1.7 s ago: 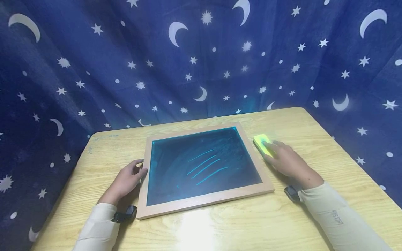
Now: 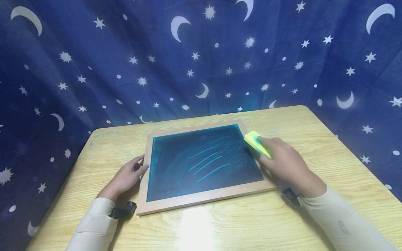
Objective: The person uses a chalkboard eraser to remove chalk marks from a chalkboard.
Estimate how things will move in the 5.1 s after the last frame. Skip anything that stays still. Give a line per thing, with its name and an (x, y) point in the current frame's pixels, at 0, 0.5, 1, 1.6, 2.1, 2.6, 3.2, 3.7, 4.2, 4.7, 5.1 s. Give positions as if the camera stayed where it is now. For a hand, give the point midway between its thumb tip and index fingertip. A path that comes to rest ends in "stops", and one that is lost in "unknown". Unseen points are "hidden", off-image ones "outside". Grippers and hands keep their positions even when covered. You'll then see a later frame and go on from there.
yellow chalkboard eraser: (259, 145) (248, 156) (247, 159) (243, 162) (231, 171) (223, 180) (230, 175) (241, 166) (246, 163) (239, 165) (226, 170)
right hand: (263, 145) (253, 158) (250, 162) (245, 166) (235, 174) (226, 184) (233, 179) (244, 171) (250, 167) (241, 169) (229, 174)

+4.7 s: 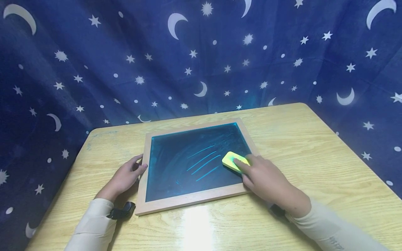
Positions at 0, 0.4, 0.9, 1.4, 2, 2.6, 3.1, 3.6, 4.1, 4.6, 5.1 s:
yellow chalkboard eraser: (238, 164) (225, 169) (213, 177) (203, 184) (212, 179) (233, 166) (254, 160) (246, 161) (223, 169) (204, 182) (212, 178)
right hand: (241, 168) (228, 173) (215, 181) (205, 189) (214, 185) (235, 173) (258, 166) (248, 166) (222, 176) (207, 189) (215, 186)

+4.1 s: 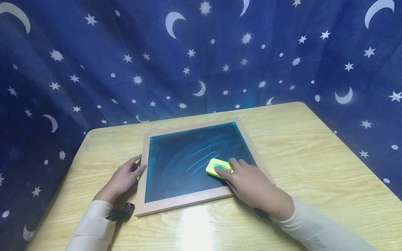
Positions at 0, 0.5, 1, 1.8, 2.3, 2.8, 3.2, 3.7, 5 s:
yellow chalkboard eraser: (222, 169) (203, 182) (211, 178) (241, 155) (241, 153) (231, 154) (219, 165) (209, 177) (228, 154)
right hand: (222, 176) (206, 189) (214, 186) (246, 161) (244, 159) (234, 160) (221, 171) (213, 185) (230, 160)

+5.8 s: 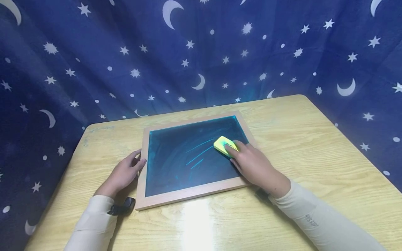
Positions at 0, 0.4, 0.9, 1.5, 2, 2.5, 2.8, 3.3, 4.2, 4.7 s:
yellow chalkboard eraser: (228, 147) (217, 156) (205, 171) (195, 182) (203, 168) (221, 152) (229, 146) (234, 141) (225, 146) (213, 160)
right hand: (229, 155) (220, 163) (208, 179) (199, 188) (206, 175) (224, 158) (232, 151) (238, 145) (230, 151) (218, 164)

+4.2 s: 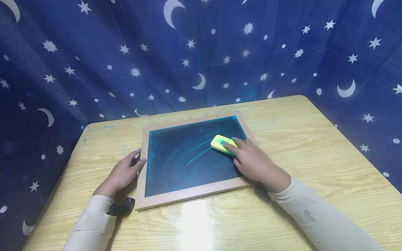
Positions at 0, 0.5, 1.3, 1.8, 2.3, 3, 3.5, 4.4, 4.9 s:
yellow chalkboard eraser: (225, 146) (213, 160) (206, 170) (212, 157) (227, 145) (225, 145) (213, 152) (197, 177) (196, 174)
right hand: (231, 151) (219, 164) (212, 175) (217, 163) (232, 151) (230, 151) (217, 158) (202, 184) (201, 179)

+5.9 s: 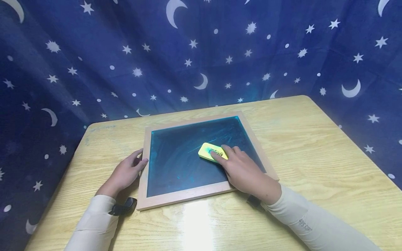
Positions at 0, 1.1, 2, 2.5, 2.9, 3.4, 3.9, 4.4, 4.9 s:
yellow chalkboard eraser: (214, 153) (193, 166) (211, 151) (224, 143) (232, 138) (229, 137) (218, 142) (204, 159) (199, 166)
right hand: (220, 160) (200, 172) (217, 156) (228, 147) (237, 142) (234, 141) (224, 148) (213, 164) (208, 171)

